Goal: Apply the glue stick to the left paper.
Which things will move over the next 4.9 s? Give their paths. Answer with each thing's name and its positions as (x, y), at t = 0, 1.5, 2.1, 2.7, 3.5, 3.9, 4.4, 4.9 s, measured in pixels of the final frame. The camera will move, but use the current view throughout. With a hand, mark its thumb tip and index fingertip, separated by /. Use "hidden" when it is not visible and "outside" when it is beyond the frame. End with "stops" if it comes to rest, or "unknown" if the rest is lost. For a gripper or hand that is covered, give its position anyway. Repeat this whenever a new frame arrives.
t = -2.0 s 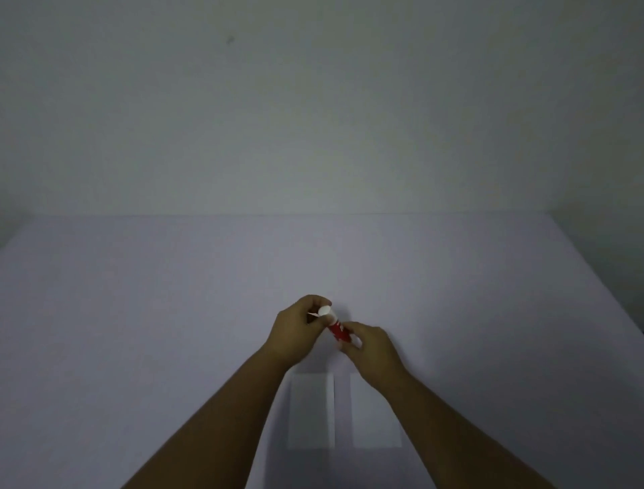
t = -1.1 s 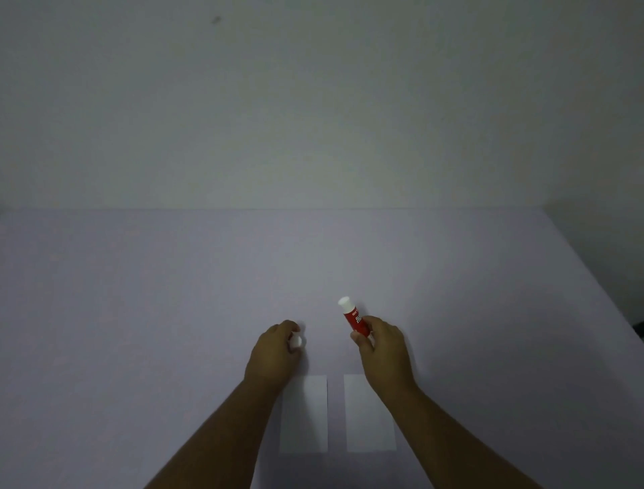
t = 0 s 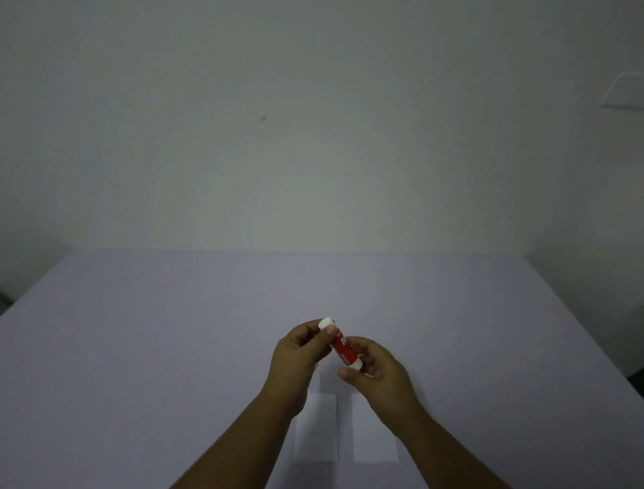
red and white glue stick: (342, 346) (342, 337) (343, 343) (341, 342) (359, 340) (357, 384) (312, 414) (312, 420)
left hand: (331, 328)/(334, 322) (328, 318)/(333, 313) (331, 324)/(336, 323) (328, 323)/(334, 324) (327, 352)/(323, 331) (311, 451)/(306, 390) stops
right hand: (339, 367)/(343, 344) (358, 342)/(339, 364) (364, 344)/(339, 379) (358, 349)/(338, 369) (372, 346)/(365, 346) (358, 383)/(356, 380) (309, 417)/(311, 413) (307, 423)/(309, 417)

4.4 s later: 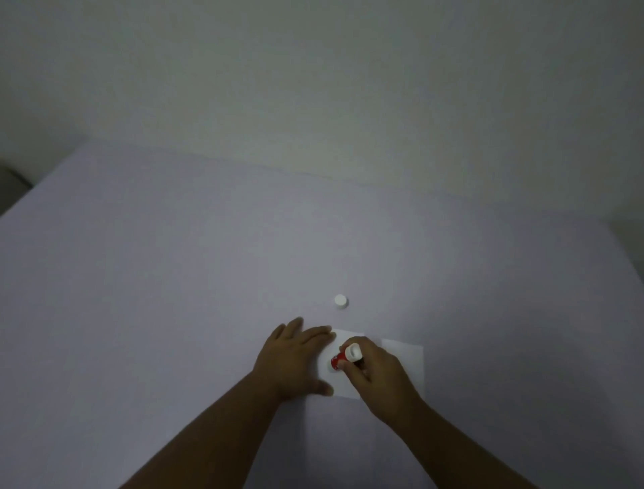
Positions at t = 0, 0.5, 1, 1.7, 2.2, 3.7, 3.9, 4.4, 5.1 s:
red and white glue stick: (344, 357) (342, 362) (353, 366) (367, 359) (364, 345) (401, 322) (393, 312) (377, 297) (375, 299)
right hand: (340, 359)/(343, 356) (337, 364)/(339, 358) (344, 368)/(347, 366) (360, 360)/(362, 358) (356, 347)/(360, 344) (404, 322)/(402, 321) (391, 317)/(384, 309) (369, 303)/(375, 298) (367, 307)/(373, 292)

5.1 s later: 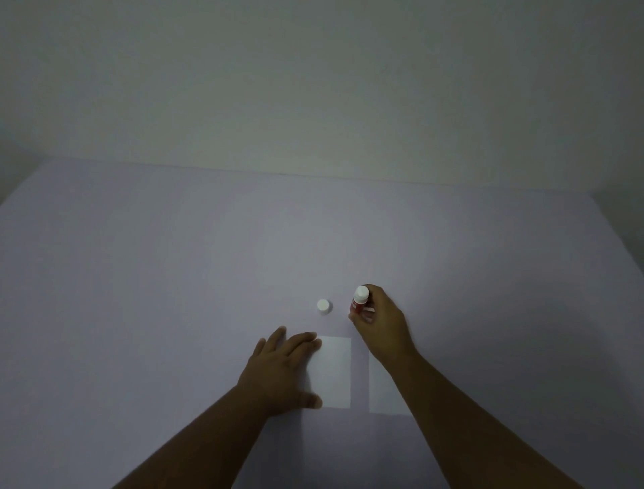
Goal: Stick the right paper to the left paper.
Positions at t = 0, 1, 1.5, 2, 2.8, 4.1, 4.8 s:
white paper slip with blue marks on one side: (330, 372) (330, 372) (332, 372) (336, 371) (381, 383) (398, 381) (397, 380)
left hand: (320, 400)/(316, 335) (319, 391)/(314, 335) (313, 363)/(305, 329) (313, 369)/(316, 374) (365, 367)/(385, 393) (371, 376)/(367, 394) (370, 377)/(366, 393)
right hand: (351, 310)/(357, 294) (349, 395)/(349, 392) (360, 405)/(350, 405) (368, 408)/(357, 408) (384, 387)/(378, 382) (411, 381)/(429, 405) (410, 382)/(432, 401)

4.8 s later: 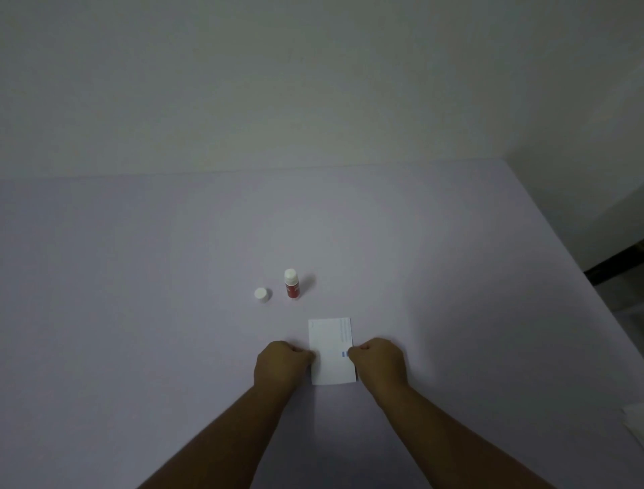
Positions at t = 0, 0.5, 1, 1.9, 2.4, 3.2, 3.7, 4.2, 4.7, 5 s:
left hand: (310, 353)/(305, 367) (311, 352)/(304, 359) (321, 361)/(318, 320) (325, 366)/(320, 321) (324, 365)/(321, 320) (324, 365)/(320, 320) (323, 366)/(320, 319) (323, 367)/(320, 320) (324, 361)/(319, 327) (327, 360)/(320, 329)
right hand: (347, 351)/(363, 364) (349, 352)/(355, 347) (352, 345)/(343, 326) (338, 338)/(332, 311) (346, 349)/(337, 323) (343, 338)/(333, 313) (348, 351)/(337, 327) (347, 349)/(342, 324) (344, 344)/(338, 320) (338, 340)/(335, 321)

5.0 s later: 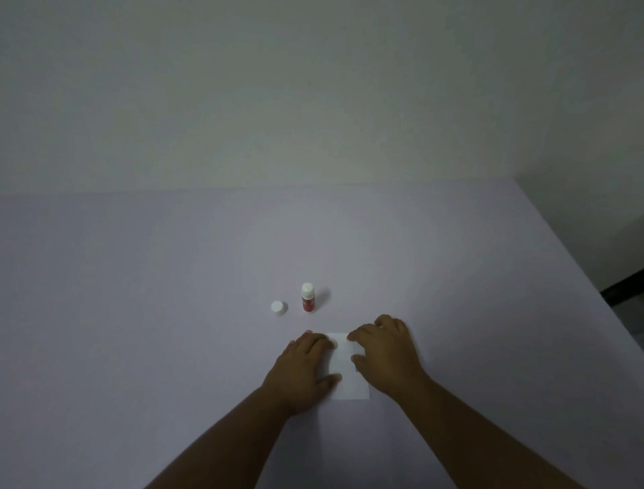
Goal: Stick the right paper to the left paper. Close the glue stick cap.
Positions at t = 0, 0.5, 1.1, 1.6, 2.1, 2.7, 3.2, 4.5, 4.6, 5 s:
red and white glue stick: (308, 298) (308, 298) (326, 294) (315, 294) (301, 290) (297, 293) (305, 297) (307, 302) (310, 302) (331, 295)
left hand: (342, 374)/(335, 343) (322, 305)/(293, 282) (325, 283)/(323, 281) (311, 278)/(307, 287) (295, 272)/(289, 283) (295, 273)/(287, 287) (304, 282)/(298, 292) (308, 279)/(296, 298) (313, 279)/(301, 297) (276, 294)/(270, 275)
right hand: (352, 354)/(349, 335) (353, 351)/(348, 339) (348, 297)/(335, 306) (333, 300)/(330, 309) (314, 305)/(320, 306) (314, 299)/(308, 304) (311, 318)/(324, 313) (305, 326)/(323, 320) (310, 322)/(326, 317) (332, 313)/(338, 313)

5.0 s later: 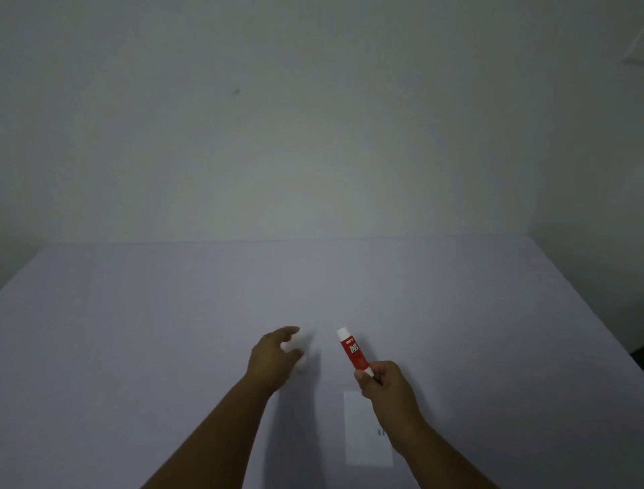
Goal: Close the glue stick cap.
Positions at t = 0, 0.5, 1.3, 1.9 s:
red and white glue stick: (355, 352) (350, 354) (353, 368) (339, 341)
small white glue cap: hidden (317, 340) (334, 343) (333, 322)
left hand: (301, 348)/(295, 329) (313, 337)/(315, 338) (335, 338)/(337, 334) (338, 327)/(335, 312)
right hand: (356, 371)/(362, 371) (353, 372)/(356, 374) (355, 386)/(367, 388) (333, 357)/(338, 347)

